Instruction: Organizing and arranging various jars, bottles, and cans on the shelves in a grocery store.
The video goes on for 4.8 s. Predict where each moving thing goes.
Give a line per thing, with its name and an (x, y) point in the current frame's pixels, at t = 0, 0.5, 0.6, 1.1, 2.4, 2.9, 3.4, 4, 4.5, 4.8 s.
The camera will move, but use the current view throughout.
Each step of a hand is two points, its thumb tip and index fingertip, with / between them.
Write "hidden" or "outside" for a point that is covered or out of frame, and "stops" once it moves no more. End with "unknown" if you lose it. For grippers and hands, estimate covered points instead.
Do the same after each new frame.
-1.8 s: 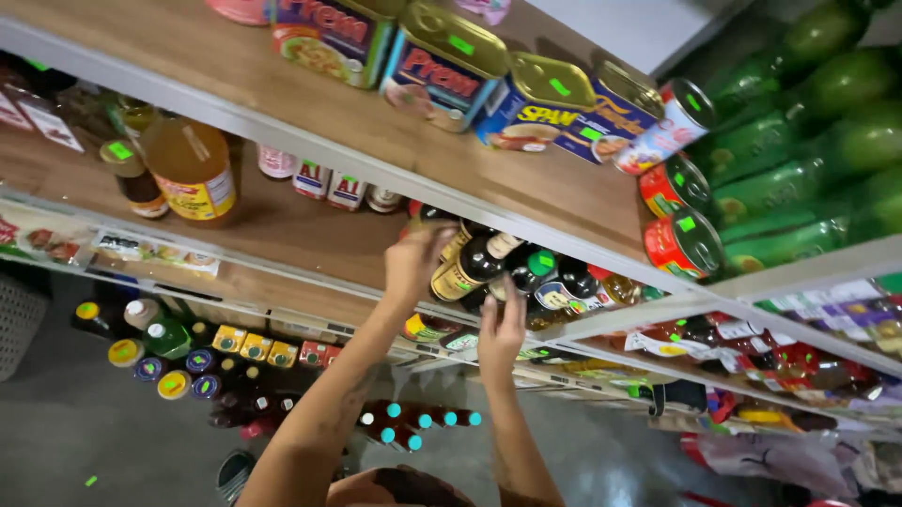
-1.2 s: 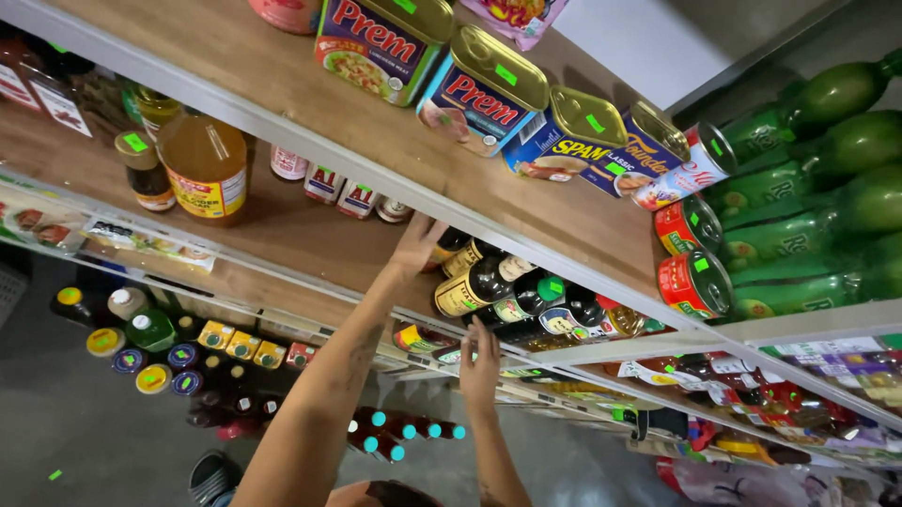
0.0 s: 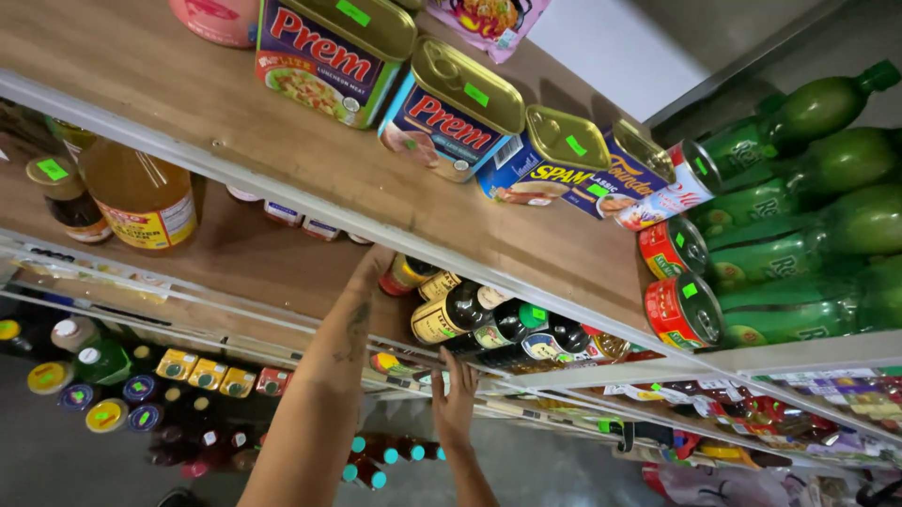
dark bottle with gold and red label: (203, 407) (203, 407) (203, 407) (203, 407) (214, 403) (270, 465) (502, 366) (500, 324) (502, 315) (499, 311)
left hand: (407, 218)/(423, 220) (394, 227)/(405, 222) (382, 241)/(385, 230) (251, 481)/(259, 483) (299, 476)/(297, 473) (287, 475)/(275, 415) (460, 371)/(454, 310) (470, 344)/(461, 294) (465, 339)/(458, 285) (457, 330)/(455, 293)
right hand: (434, 372)/(444, 349) (434, 365)/(442, 343) (436, 371)/(445, 348) (350, 465)/(345, 457) (257, 393)/(265, 381) (336, 441)/(345, 424) (460, 407)/(506, 355) (453, 368)/(488, 335) (450, 372)/(480, 337) (451, 366)/(478, 336)

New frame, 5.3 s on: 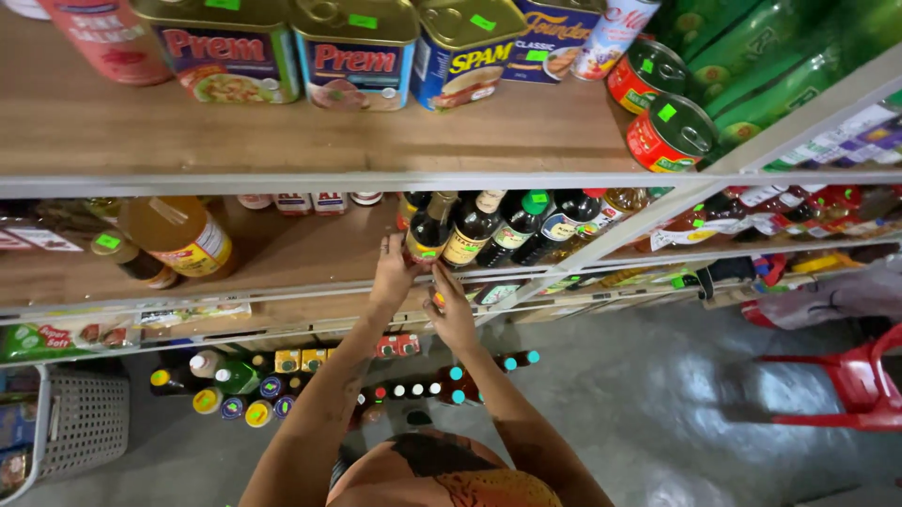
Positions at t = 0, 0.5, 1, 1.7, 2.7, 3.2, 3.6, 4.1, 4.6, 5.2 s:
dark bottle with gold and red label: (428, 231) (463, 255) stops
dark bottle with white label and gold neck: (311, 396) (311, 396) (311, 396) (311, 396) (311, 396) (311, 396) (311, 396) (325, 394) (335, 393) (375, 385)
left hand: (431, 265)/(409, 235) (383, 170)/(379, 158) (387, 161)/(388, 158) (394, 219)/(383, 203) (390, 250)/(385, 231) (300, 465)/(304, 470) (371, 473)/(381, 477) (404, 460)/(405, 457) (396, 455)/(397, 452) (380, 423)/(341, 390)
right hand: (425, 300)/(434, 262) (428, 296)/(433, 264) (433, 299)/(436, 267) (436, 301)/(441, 268) (432, 312)/(433, 279) (416, 411)/(405, 399) (373, 424)/(377, 418) (328, 394)/(323, 379) (341, 388)/(340, 375) (381, 370)/(394, 357)

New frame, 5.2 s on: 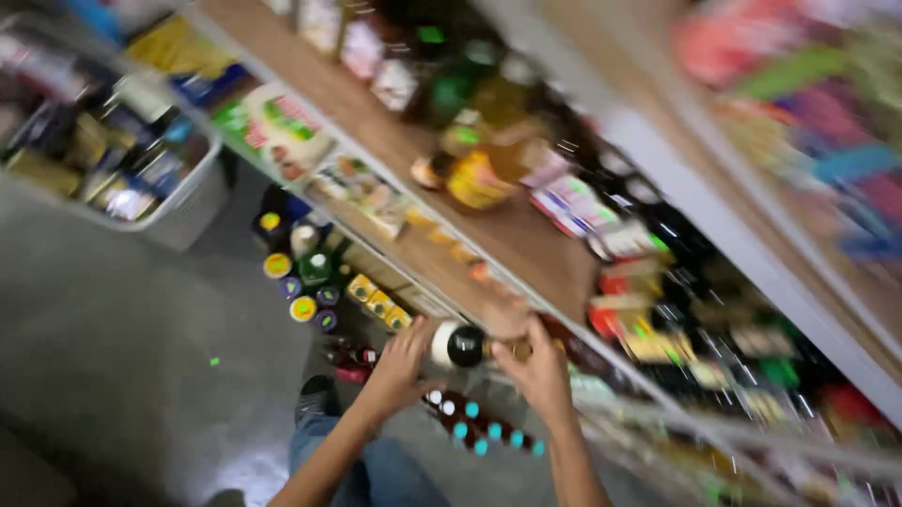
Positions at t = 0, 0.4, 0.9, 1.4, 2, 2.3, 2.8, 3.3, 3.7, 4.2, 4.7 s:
dark bottle with white label and gold neck: (465, 345) (579, 337) (627, 247) (613, 252) (623, 252) (618, 252) (623, 254) (618, 253) (638, 314) stops
left hand: (438, 381)/(432, 322) (543, 346)/(559, 281) (614, 279)/(614, 222) (601, 277)/(602, 229) (594, 271)/(606, 228) (590, 268)/(599, 225) (596, 271)/(599, 229) (586, 270)/(593, 231) (575, 284)/(566, 256) (399, 426)/(400, 433) (406, 419)/(410, 419)
right hand: (495, 340)/(513, 338) (592, 377)/(647, 351) (567, 307)/(595, 286) (561, 300)/(595, 278) (564, 294)/(602, 271) (563, 293)/(600, 270) (564, 294)/(601, 269) (558, 292)/(598, 269) (557, 309)/(583, 280) (415, 422)/(407, 409) (368, 301)/(373, 294)

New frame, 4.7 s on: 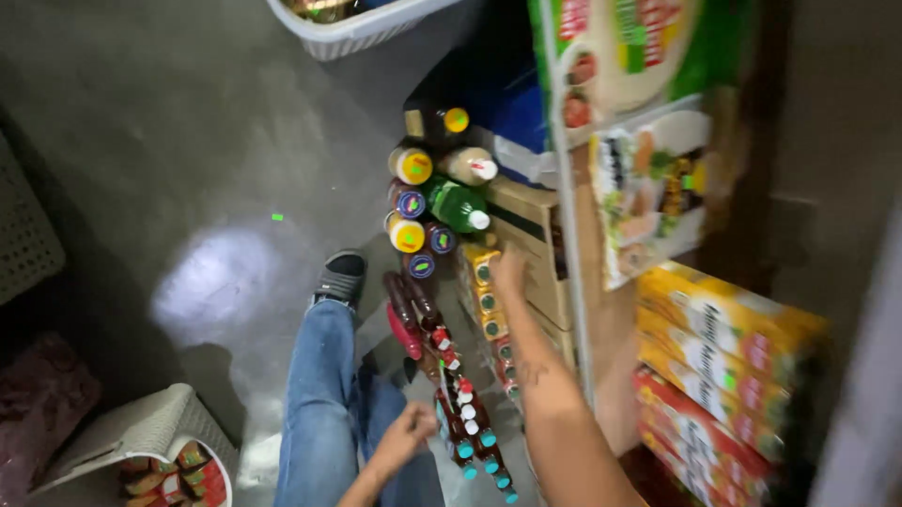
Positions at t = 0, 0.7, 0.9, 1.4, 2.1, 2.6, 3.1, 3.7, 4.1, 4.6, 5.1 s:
dark bottle with white label and gold neck: (482, 241) (500, 246) (501, 267) outside outside outside outside outside outside outside outside
left hand: (432, 417)/(433, 419) (433, 428)/(430, 423) (403, 453)/(398, 442) outside outside outside outside outside outside outside outside
right hand: (494, 253)/(503, 251) (508, 256)/(518, 253) (532, 301)/(544, 292) outside outside outside outside outside outside outside outside

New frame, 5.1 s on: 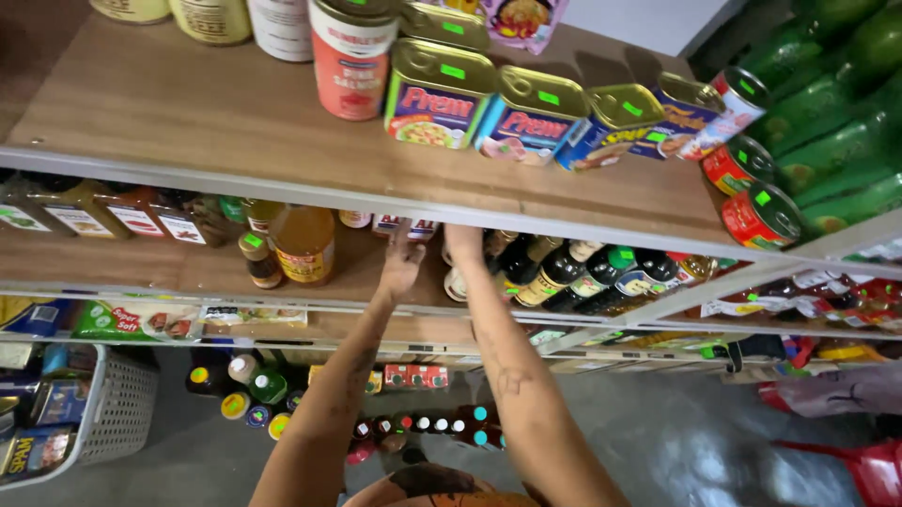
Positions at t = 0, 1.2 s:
left hand: (422, 246)/(409, 216) (392, 243)/(367, 217)
right hand: (446, 208)/(450, 198) (434, 220)/(438, 213)

